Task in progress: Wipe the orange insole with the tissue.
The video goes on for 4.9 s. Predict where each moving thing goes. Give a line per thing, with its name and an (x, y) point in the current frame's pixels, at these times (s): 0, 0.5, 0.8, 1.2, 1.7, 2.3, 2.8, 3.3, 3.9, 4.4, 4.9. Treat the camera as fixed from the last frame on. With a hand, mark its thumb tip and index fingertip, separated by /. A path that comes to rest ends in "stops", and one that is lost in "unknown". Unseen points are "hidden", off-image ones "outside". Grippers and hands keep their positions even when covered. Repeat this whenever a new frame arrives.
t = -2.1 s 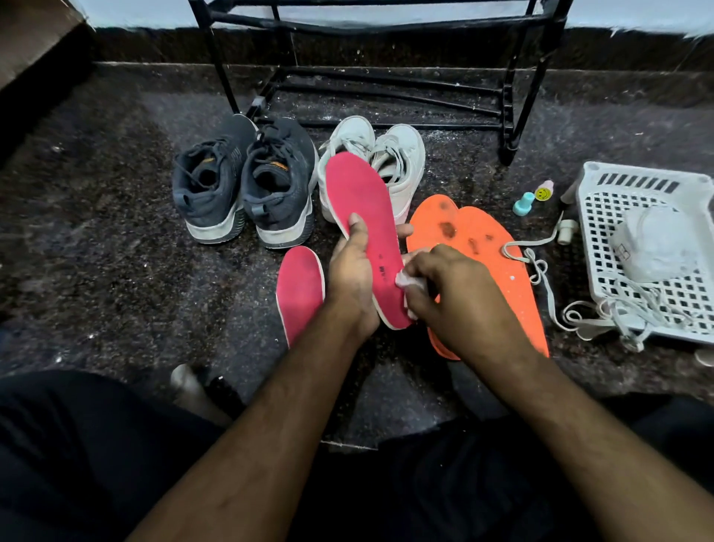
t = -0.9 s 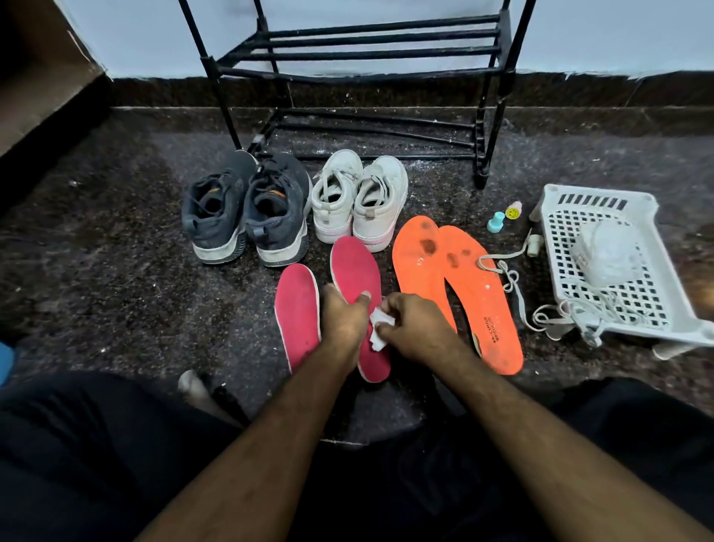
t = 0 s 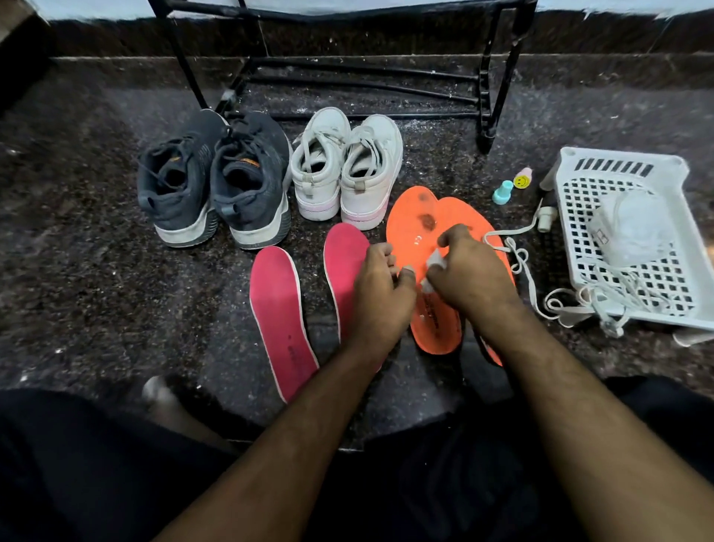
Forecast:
orange insole: (424, 268) (426, 279) (431, 298) (405, 292) (414, 303) (405, 302) (406, 304) (405, 311) (430, 318) (419, 313) (412, 299)
crumpled white tissue: (433, 269) (437, 272) (443, 279) (423, 303) (432, 256) (423, 249) (413, 244) (395, 264) (428, 219) (396, 271) (412, 249)
left hand: (409, 268)/(394, 248) (395, 275)/(385, 258) (373, 234)/(394, 248) (357, 218)/(419, 237) (350, 228)/(425, 241) (352, 230)/(427, 238) (352, 228)/(429, 239) (355, 231)/(427, 239) (377, 236)/(450, 253) (358, 229)/(430, 248) (343, 225)/(420, 233)
right hand: (437, 264)/(444, 242) (433, 278)/(433, 264) (440, 280)/(428, 270) (410, 301)/(409, 289) (429, 255)/(415, 243) (413, 259)/(412, 243) (401, 251)/(411, 238) (398, 263)/(400, 257) (437, 219)/(443, 215) (400, 280)/(405, 266) (413, 251)/(417, 237)

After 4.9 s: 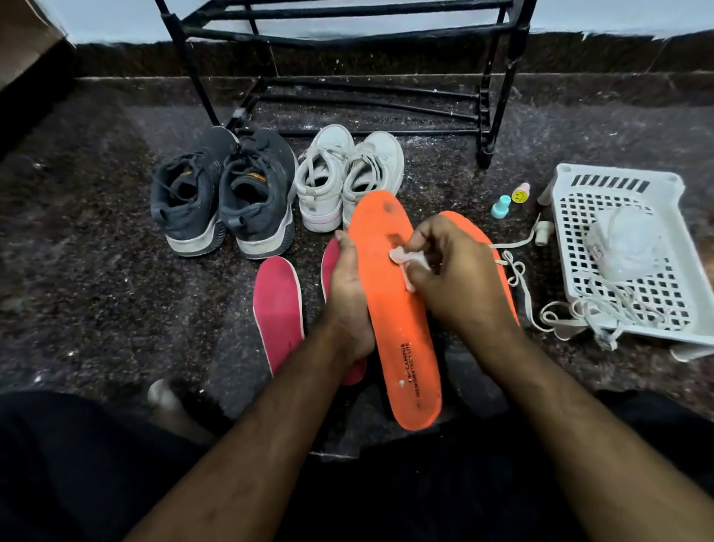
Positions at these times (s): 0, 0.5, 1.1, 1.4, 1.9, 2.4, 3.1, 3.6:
orange insole: (395, 308) (387, 318) (401, 316) (400, 315) (394, 319) (402, 331) (393, 324) (388, 316)
crumpled white tissue: (407, 262) (376, 293) (421, 238) (419, 256) (404, 276) (413, 229) (375, 261) (400, 275)
left hand: (341, 238)/(415, 246) (343, 238)/(411, 258) (355, 240)/(427, 248) (353, 239)/(420, 250) (354, 238)/(416, 257) (378, 243)/(440, 260) (359, 239)/(423, 255) (341, 235)/(409, 247)
right hand: (408, 263)/(412, 250) (380, 303)/(370, 283) (425, 238)/(414, 231) (425, 257)/(412, 250) (407, 287)/(393, 274) (419, 233)/(410, 222) (388, 273)/(367, 259) (405, 287)/(392, 274)

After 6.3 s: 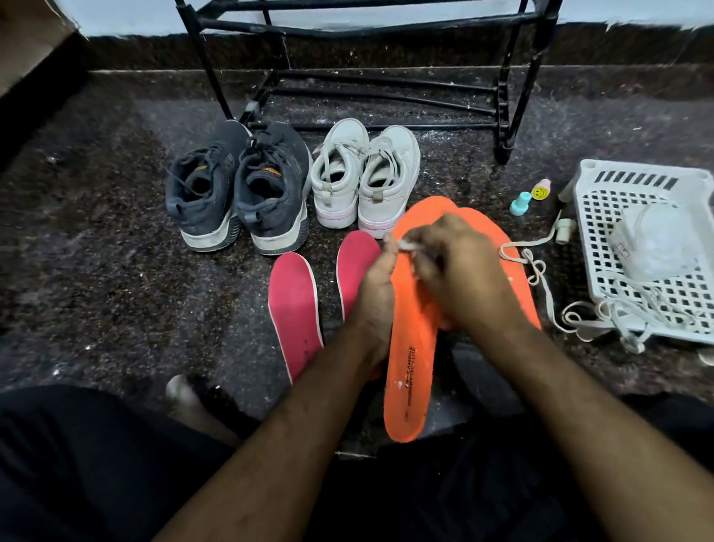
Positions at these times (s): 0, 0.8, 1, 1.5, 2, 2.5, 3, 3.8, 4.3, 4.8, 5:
orange insole: (415, 317) (421, 294) (411, 277) (416, 266) (409, 263) (413, 261) (409, 261) (410, 255) (413, 251) (403, 242) (402, 246)
crumpled white tissue: (408, 246) (421, 248) (409, 264) (395, 282) (399, 282) (416, 258) (407, 254) (396, 262) (396, 265) (384, 280) (401, 288)
left hand: (392, 240)/(447, 255) (396, 231)/(438, 243) (391, 229)/(442, 247) (398, 228)/(443, 243) (393, 230)/(433, 243) (389, 231)/(438, 241) (381, 229)/(431, 233) (366, 219)/(431, 228) (383, 215)/(452, 238) (383, 218)/(453, 234) (377, 215)/(451, 232)
right hand: (422, 254)/(406, 240) (426, 257)/(418, 244) (412, 274)/(403, 263) (401, 289)/(386, 278) (406, 291)/(394, 280) (421, 263)/(411, 251) (407, 262)/(405, 253) (402, 264)/(397, 256) (397, 270)/(392, 262) (389, 286)/(381, 281) (414, 296)/(405, 285)

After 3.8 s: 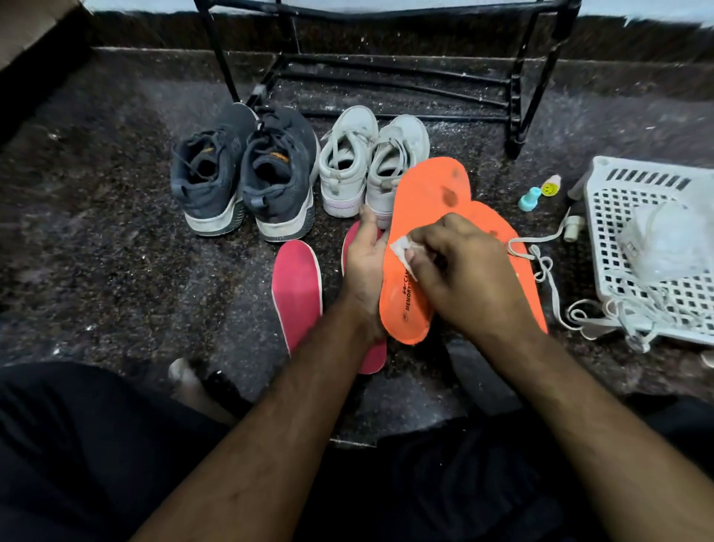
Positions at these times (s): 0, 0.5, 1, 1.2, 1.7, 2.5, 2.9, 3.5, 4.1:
orange insole: (418, 246) (421, 241) (412, 232) (411, 236) (426, 234) (420, 228) (420, 231) (418, 240) (434, 245)
crumpled white tissue: (405, 251) (405, 255) (393, 269) (409, 278) (426, 251) (437, 244) (440, 247) (434, 276) (450, 253)
left hand: (376, 207)/(440, 219) (394, 203)/(461, 230) (394, 206)/(464, 226) (387, 203)/(462, 223) (406, 214)/(466, 230) (400, 214)/(467, 227) (399, 216)/(464, 230) (393, 218)/(445, 232) (419, 224)/(443, 236)
right hand: (411, 254)/(406, 245) (406, 260)/(401, 251) (398, 275)/(390, 270) (422, 287)/(414, 275) (432, 257)/(425, 249) (447, 253)/(441, 243) (450, 255)/(444, 246) (432, 272)/(432, 269) (448, 254)/(449, 248)

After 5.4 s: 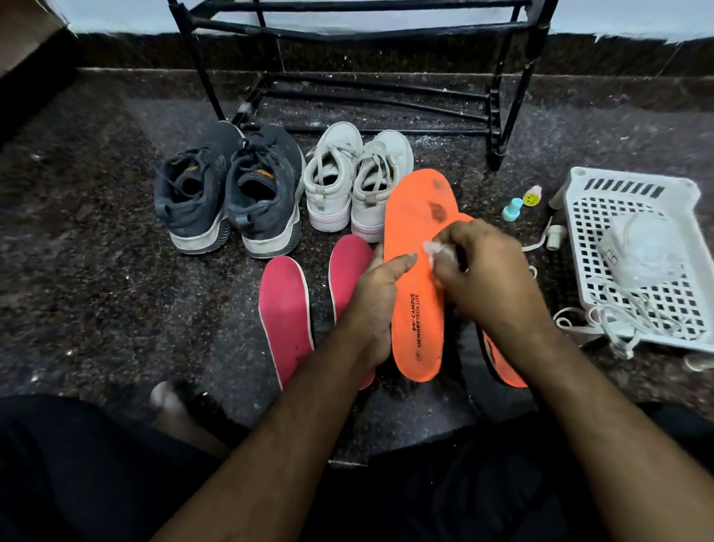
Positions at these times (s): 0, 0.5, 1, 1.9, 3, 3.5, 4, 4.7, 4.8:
orange insole: (419, 275) (418, 293) (417, 289) (432, 306) (438, 325) (434, 321) (415, 312) (399, 294) (400, 294)
crumpled white tissue: (436, 251) (440, 245) (430, 249) (447, 233) (469, 213) (435, 237) (428, 271) (393, 302) (400, 286)
left hand: (418, 260)/(419, 235) (408, 254)/(420, 252) (409, 255)/(428, 252) (414, 250)/(455, 259) (419, 253)/(438, 244) (414, 252)/(431, 242) (386, 242)/(404, 238) (364, 235)/(377, 234) (362, 236)/(377, 233)
right hand: (441, 256)/(437, 249) (445, 247)/(441, 238) (428, 251)/(426, 244) (441, 233)/(445, 230) (467, 209)/(468, 208) (436, 234)/(433, 236) (421, 269)/(422, 268) (385, 299)/(388, 307) (395, 284)/(396, 290)

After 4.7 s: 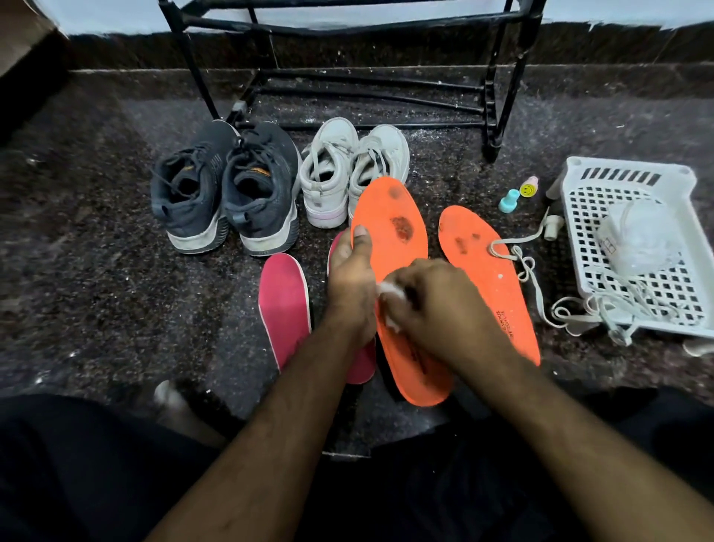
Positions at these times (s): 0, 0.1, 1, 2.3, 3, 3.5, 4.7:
orange insole: (397, 288) (398, 288) (384, 279) (410, 276) (409, 282) (396, 273) (415, 290)
crumpled white tissue: (390, 296) (398, 280) (405, 312) (426, 292) (426, 295) (450, 286) (504, 259)
left hand: (361, 231)/(374, 229) (359, 231)/(373, 229) (334, 227)/(352, 230) (394, 255)/(380, 242) (389, 252)/(377, 241) (374, 242)/(361, 235) (475, 301)/(459, 269)
right hand: (383, 293)/(386, 302) (393, 279)/(393, 284) (398, 310)/(402, 304) (424, 286)/(427, 297) (420, 286)/(419, 289) (440, 281)/(441, 283) (515, 260)/(503, 249)

